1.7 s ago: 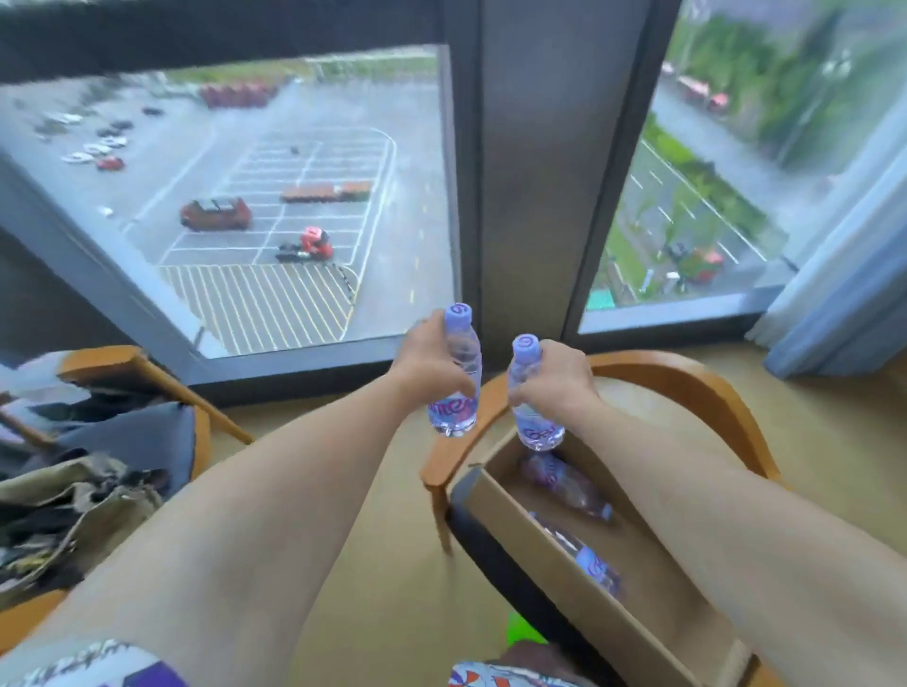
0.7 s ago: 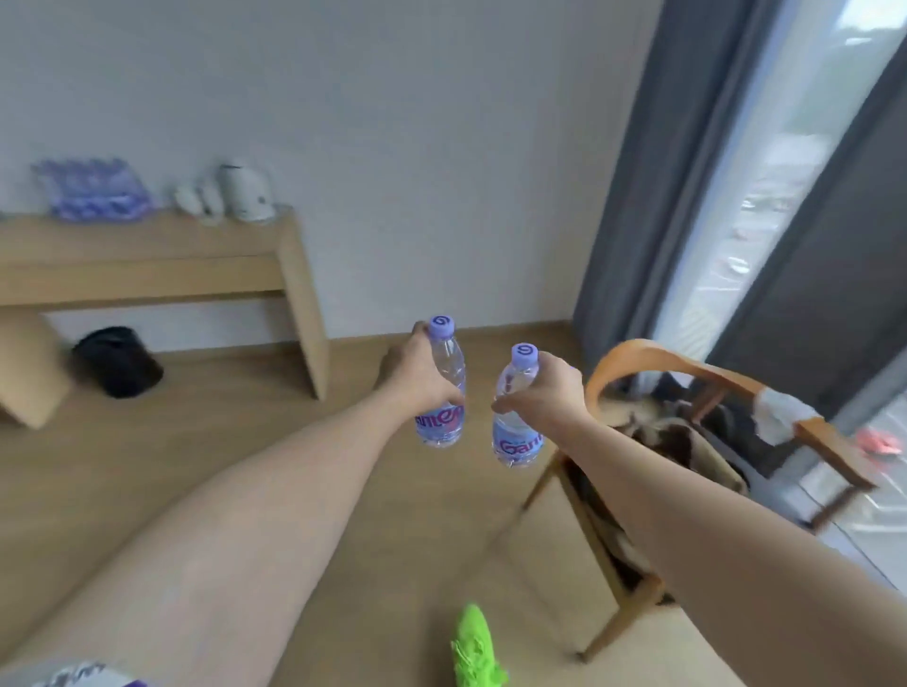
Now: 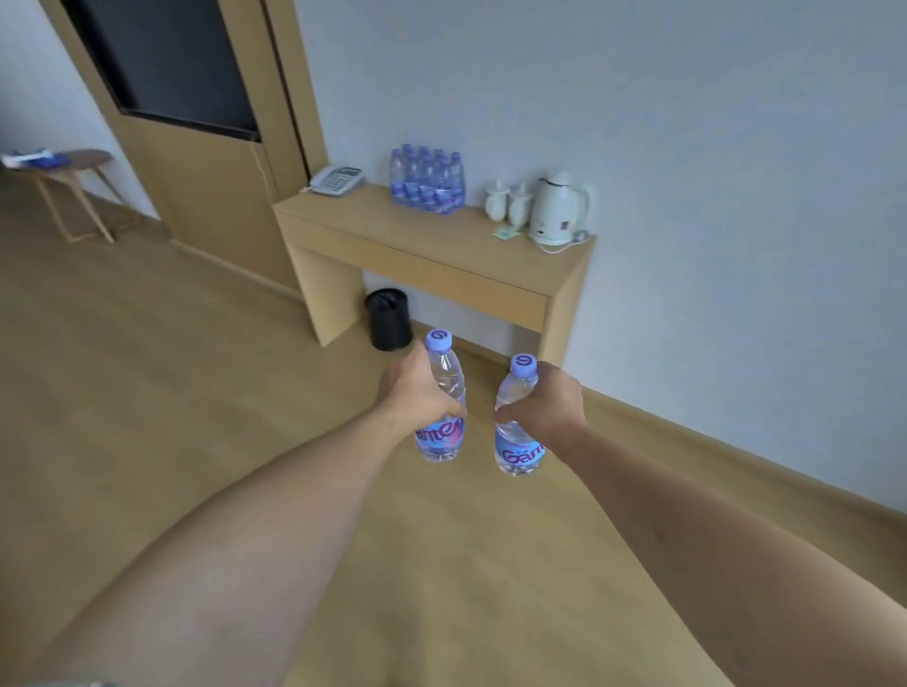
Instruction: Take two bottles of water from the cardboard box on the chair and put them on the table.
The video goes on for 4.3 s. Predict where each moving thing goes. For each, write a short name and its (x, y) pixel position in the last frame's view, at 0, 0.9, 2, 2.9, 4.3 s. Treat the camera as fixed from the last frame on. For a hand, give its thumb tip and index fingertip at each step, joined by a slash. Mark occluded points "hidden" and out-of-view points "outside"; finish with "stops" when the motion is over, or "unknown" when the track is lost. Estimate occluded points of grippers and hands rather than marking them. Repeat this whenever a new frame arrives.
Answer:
clear water bottle with blue cap: (441, 397) (346, 217) (372, 176) (381, 176) (381, 175)
clear water bottle with blue cap: (520, 415) (384, 222) (389, 184) (396, 181) (398, 182)
left hand: (469, 410)/(439, 360) (362, 219)/(343, 199) (380, 178)/(379, 168) (386, 172)/(389, 169) (388, 173)/(387, 168)
right hand: (495, 413)/(513, 389) (371, 219)/(381, 209) (380, 183)/(396, 177) (390, 182)/(405, 175) (393, 183)/(409, 176)

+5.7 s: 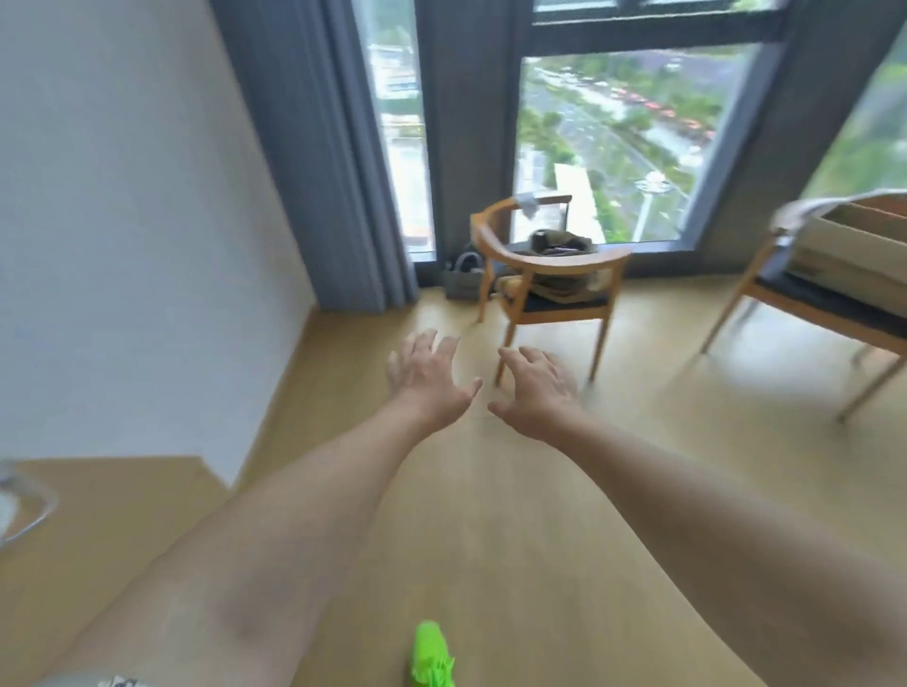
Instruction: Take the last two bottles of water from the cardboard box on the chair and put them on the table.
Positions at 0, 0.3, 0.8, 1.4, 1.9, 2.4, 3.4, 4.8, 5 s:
clear water bottle with blue cap: hidden hidden hidden hidden (852, 234) (852, 234) (832, 261) (838, 138) (788, 131)
clear water bottle with blue cap: hidden hidden hidden hidden hidden (904, 210) (842, 287) (865, 161) (816, 153)
left hand: (481, 377)/(453, 334) (628, 322)/(614, 284) (775, 258)/(774, 228) (892, 203)/(891, 183) outside (893, 196)/(889, 187) (832, 258)/(842, 257) (853, 143)/(832, 134) (807, 133)/(784, 123)
right hand: (485, 398)/(503, 344) (626, 339)/(651, 305) (770, 272)/(808, 254) (902, 223)/outside outside outside (853, 278)/(849, 280) (862, 159)/(871, 151) (820, 148)/(824, 138)

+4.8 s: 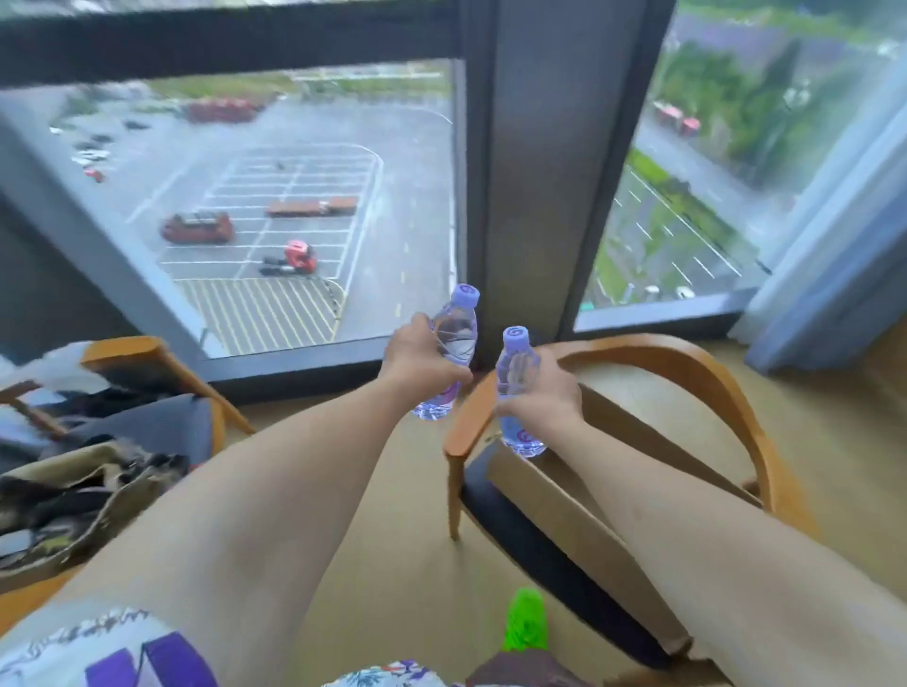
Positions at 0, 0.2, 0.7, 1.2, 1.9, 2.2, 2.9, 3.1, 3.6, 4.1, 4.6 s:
clear water bottle with blue cap: (448, 353) (275, 383) outside hidden hidden hidden hidden hidden hidden hidden hidden
clear water bottle with blue cap: (519, 392) (382, 410) outside hidden hidden hidden hidden hidden hidden hidden hidden
left hand: (469, 375)/(438, 342) (309, 399)/(260, 366) outside unknown
right hand: (494, 408)/(524, 375) (348, 435)/(383, 386) outside unknown

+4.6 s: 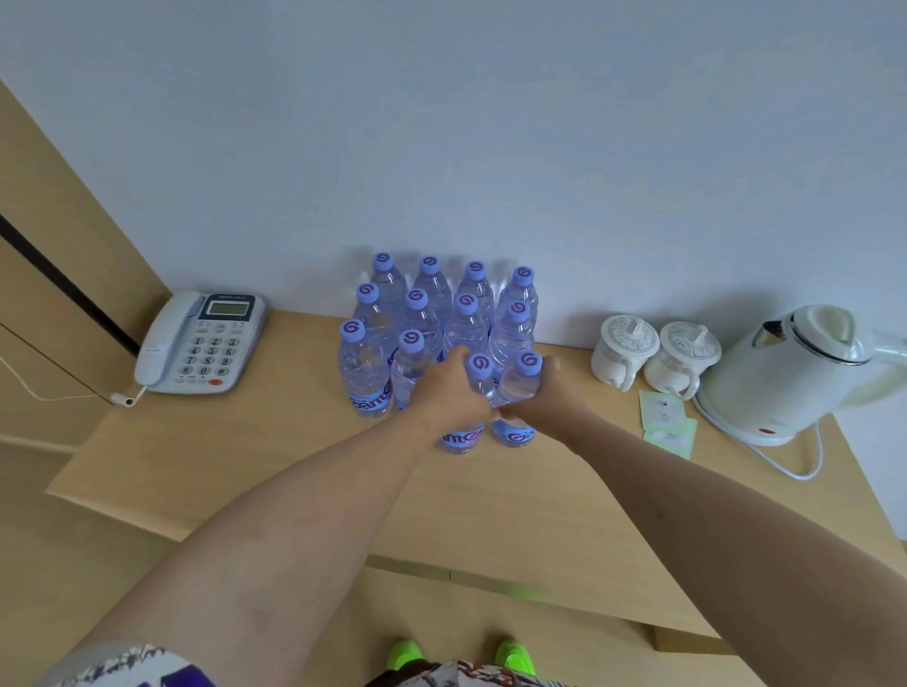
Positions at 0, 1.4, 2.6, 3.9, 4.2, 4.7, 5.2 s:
clear water bottle with blue cap: (363, 368) (363, 368) (357, 376) (353, 343) stops
clear water bottle with blue cap: (469, 402) (460, 386) (435, 391) (446, 384) stops
clear water bottle with blue cap: (519, 399) (508, 388) (481, 400) (490, 389) stops
left hand: (507, 415)/(474, 364) (463, 367)/(467, 349) (376, 350)/(375, 328) (464, 352)/(463, 337) (467, 354)/(466, 347) (468, 356)/(460, 348) (480, 362)/(462, 344)
right hand: (500, 413)/(529, 377) (488, 377)/(523, 373) (386, 338)/(422, 317) (484, 365)/(516, 336) (495, 366)/(516, 355) stops

